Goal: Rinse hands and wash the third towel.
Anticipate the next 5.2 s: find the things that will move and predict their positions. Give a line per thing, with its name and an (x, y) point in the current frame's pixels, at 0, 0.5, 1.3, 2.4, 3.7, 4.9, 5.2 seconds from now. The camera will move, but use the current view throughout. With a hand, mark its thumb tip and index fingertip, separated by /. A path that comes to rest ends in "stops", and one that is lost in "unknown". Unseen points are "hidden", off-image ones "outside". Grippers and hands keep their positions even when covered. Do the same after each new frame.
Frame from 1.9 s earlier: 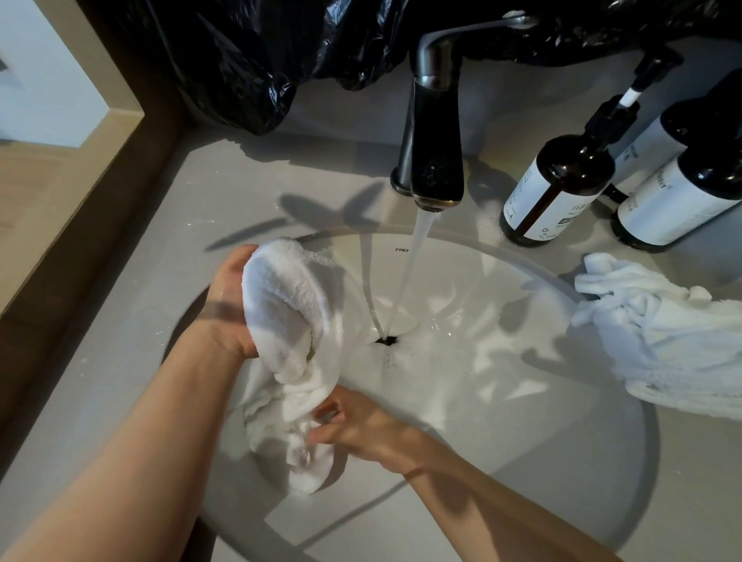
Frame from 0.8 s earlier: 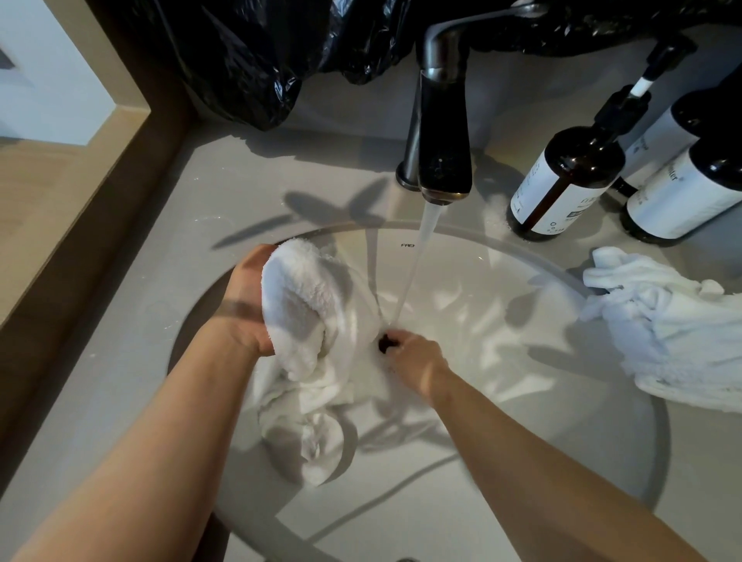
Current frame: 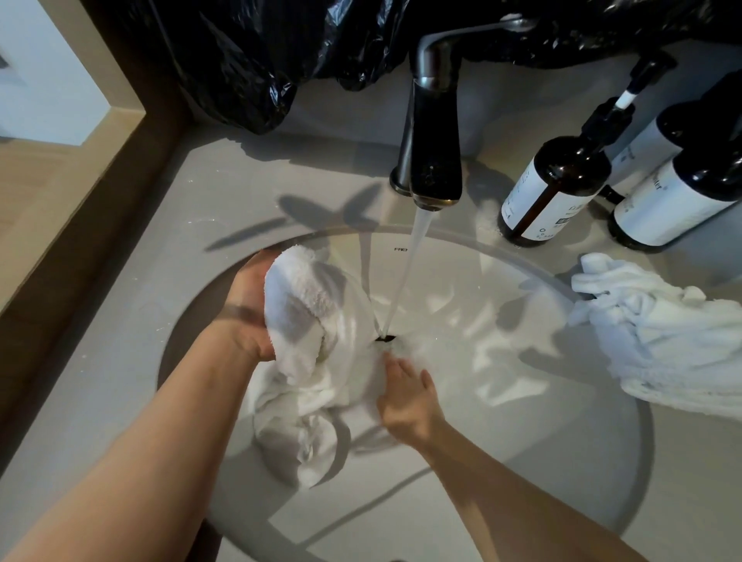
wet white towel: (311, 359) (400, 335) (386, 361) (386, 367) (383, 353) (383, 357) (393, 333)
left hand: (302, 254)/(323, 263) (350, 253)/(366, 259) (381, 362)/(384, 320) (389, 365)/(384, 321) (371, 307)/(366, 299) (361, 298)/(361, 309) (371, 282)/(364, 294)
right hand: (384, 386)/(384, 344) (467, 268)/(461, 293) (389, 379)/(393, 332) (389, 375)/(394, 330) (389, 334)/(396, 307) (398, 307)/(400, 322) (426, 276)/(427, 300)

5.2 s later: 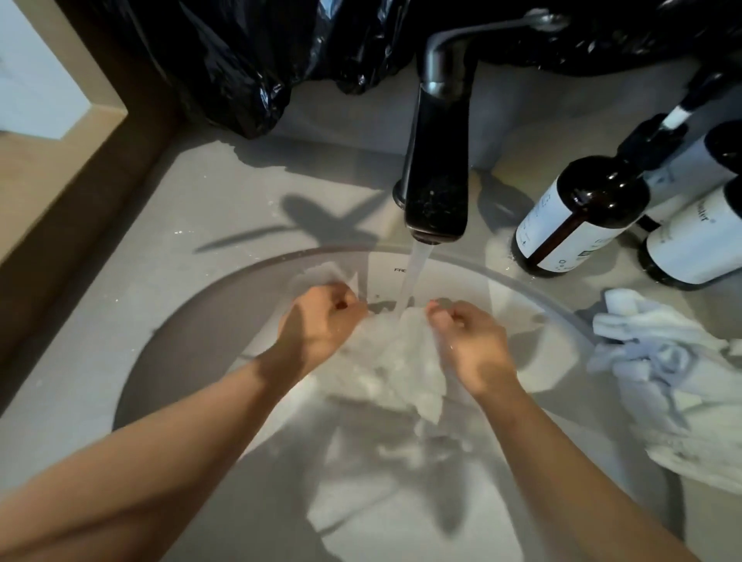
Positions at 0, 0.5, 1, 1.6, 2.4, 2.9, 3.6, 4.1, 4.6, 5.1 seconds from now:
wet white towel: (388, 362) (391, 402) (384, 393) (387, 403) (381, 390) (383, 406) (389, 428) (409, 424) (423, 440) (421, 457)
left hand: (367, 303)/(359, 315) (389, 358)/(391, 325) (372, 330)/(370, 338) (385, 354)/(380, 322) (374, 339)/(367, 363) (378, 338)/(365, 326) (340, 404)/(333, 361) (328, 324)/(341, 280) (320, 326)/(327, 277) (320, 359)/(330, 292)
right hand: (428, 299)/(429, 327) (405, 373)/(417, 334) (403, 340)/(405, 344) (413, 347)/(421, 335) (399, 353)/(411, 349) (437, 339)/(443, 374) (427, 486)/(434, 441) (544, 368)/(531, 357) (570, 368)/(597, 362) (614, 380)/(582, 344)

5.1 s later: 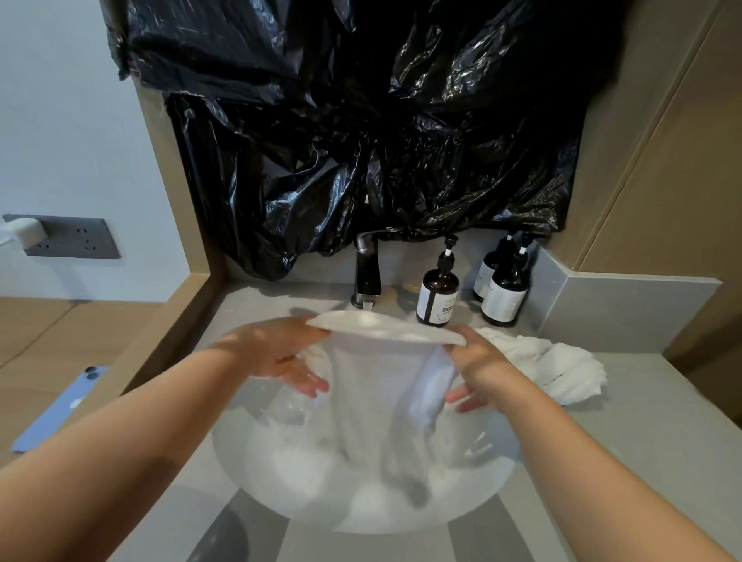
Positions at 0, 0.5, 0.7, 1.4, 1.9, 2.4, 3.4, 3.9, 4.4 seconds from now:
wet white towel: (383, 394) (385, 262) (382, 181) (390, 352) (370, 417) (365, 428) (366, 414) (366, 420) (366, 426)
left hand: (334, 338)/(331, 327) (337, 129)/(355, 122) (328, 3)/outside (336, 293)/(346, 293) (361, 401)/(356, 401) (352, 397)/(353, 399) (359, 404)/(351, 401) unknown
right hand: (445, 336)/(437, 331) (498, 115)/(494, 106) outside (442, 291)/(443, 297) (385, 417)/(381, 388) (374, 409)/(377, 422) (375, 409)/(374, 398) unknown

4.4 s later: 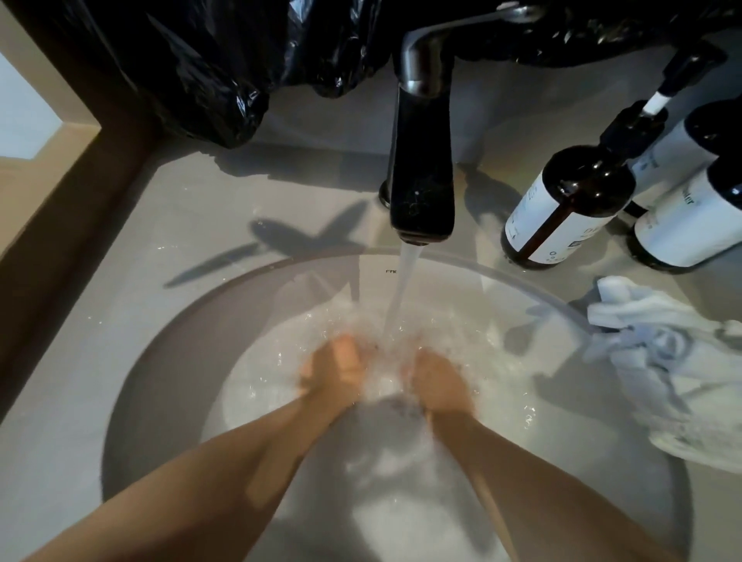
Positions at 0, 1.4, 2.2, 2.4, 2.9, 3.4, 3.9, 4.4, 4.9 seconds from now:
wet white towel: (387, 377) (375, 397) (391, 392) (387, 396) (375, 408) (388, 409) (389, 383) (390, 401) (390, 406)
left hand: (346, 345)/(342, 343) (364, 339)/(349, 357) (395, 419)/(393, 352) unknown
right hand: (413, 372)/(403, 358) (408, 348)/(419, 381) (394, 413)/(411, 357) unknown

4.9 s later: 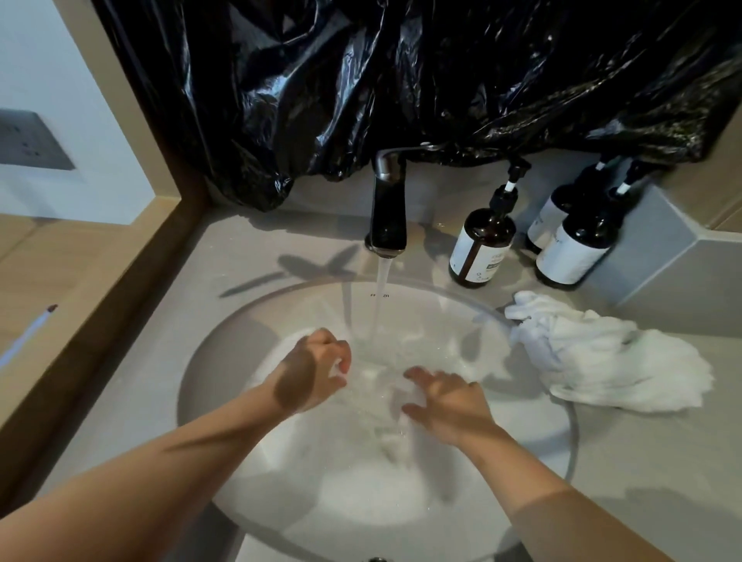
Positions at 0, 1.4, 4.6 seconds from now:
wet white towel: (377, 394) (391, 349) (371, 365)
left hand: (338, 379)/(341, 369) (402, 329)/(407, 335) (369, 302)/(385, 305)
right hand: (402, 399)/(402, 374) (410, 267)/(392, 277) (388, 283)/(387, 300)

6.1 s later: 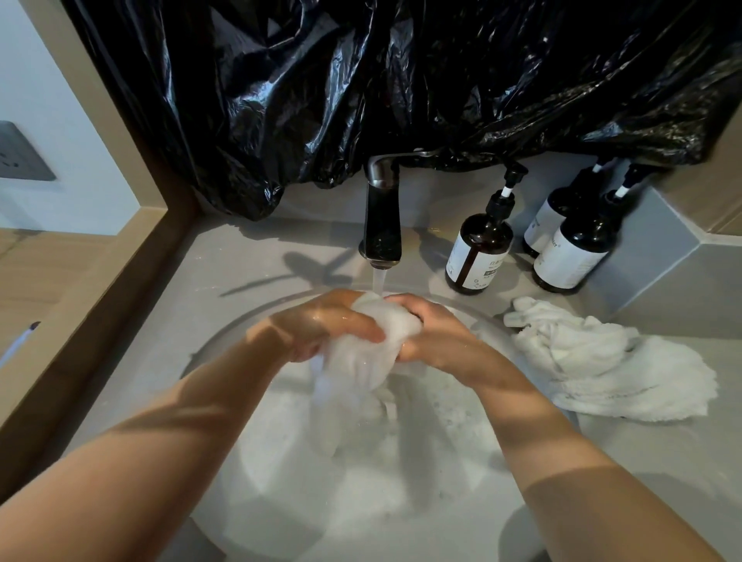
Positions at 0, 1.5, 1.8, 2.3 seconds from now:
wet white towel: (359, 365) (412, 298) (369, 323) (286, 336)
left hand: (382, 336)/(397, 315) (410, 342)/(384, 324) (333, 312)/(323, 279) (273, 312)/(246, 280)
right hand: (384, 356)/(372, 302) (455, 277)/(444, 241) (448, 344)/(450, 331) (380, 425)/(382, 405)

